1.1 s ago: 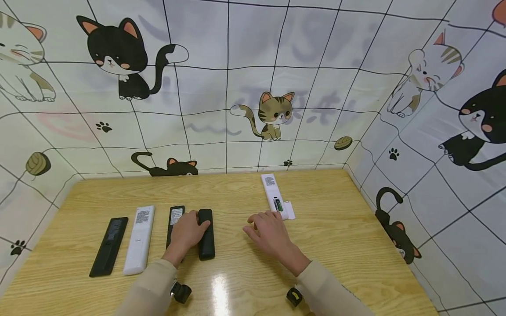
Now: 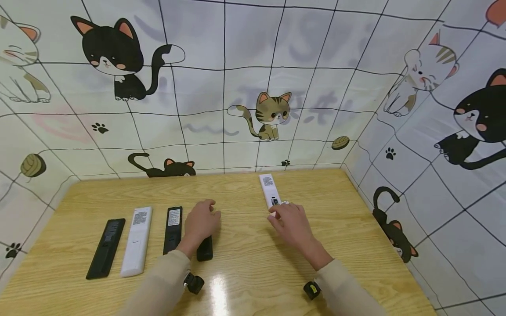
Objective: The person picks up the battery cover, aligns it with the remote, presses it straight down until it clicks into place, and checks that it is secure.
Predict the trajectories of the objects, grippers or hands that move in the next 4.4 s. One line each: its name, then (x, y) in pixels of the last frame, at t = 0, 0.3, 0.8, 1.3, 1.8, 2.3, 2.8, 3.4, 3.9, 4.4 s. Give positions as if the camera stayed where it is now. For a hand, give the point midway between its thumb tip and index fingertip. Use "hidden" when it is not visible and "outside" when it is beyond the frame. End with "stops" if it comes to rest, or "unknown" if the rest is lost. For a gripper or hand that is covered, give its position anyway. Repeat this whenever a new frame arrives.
white remote control: (271, 195) (271, 195) (271, 195) (271, 195) (272, 193) (278, 195) (279, 197) (269, 198) (252, 200) (243, 209)
white battery cover: (287, 210) (287, 210) (287, 210) (287, 208) (294, 212) (295, 213) (297, 214) (297, 214) (286, 215) (255, 222)
left hand: (220, 207) (239, 206) (261, 200) (269, 198) (278, 199) (279, 203) (278, 201) (271, 196) (254, 193) (246, 201)
right hand: (272, 215) (290, 207) (293, 206) (290, 207) (295, 211) (297, 212) (299, 214) (298, 212) (287, 210) (255, 217)

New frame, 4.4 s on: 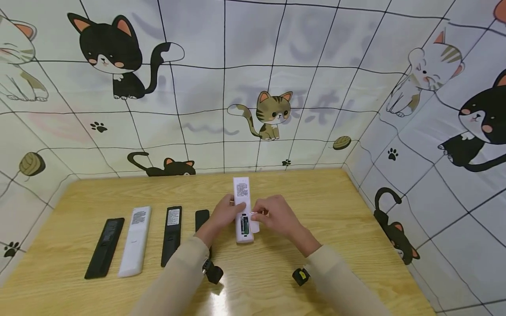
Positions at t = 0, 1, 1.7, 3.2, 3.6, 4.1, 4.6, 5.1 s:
white remote control: (243, 210) (240, 214) (240, 216) (239, 217) (239, 217) (239, 218) (238, 223) (236, 226)
white battery cover: (255, 223) (242, 232) (242, 233) (241, 235) (241, 235) (240, 237) stops
left hand: (246, 201) (243, 206) (243, 207) (243, 208) (242, 207) (242, 208) (240, 214) (237, 219)
right hand: (255, 217) (244, 227) (245, 223) (246, 227) (245, 227) (246, 228) (251, 220) (260, 219)

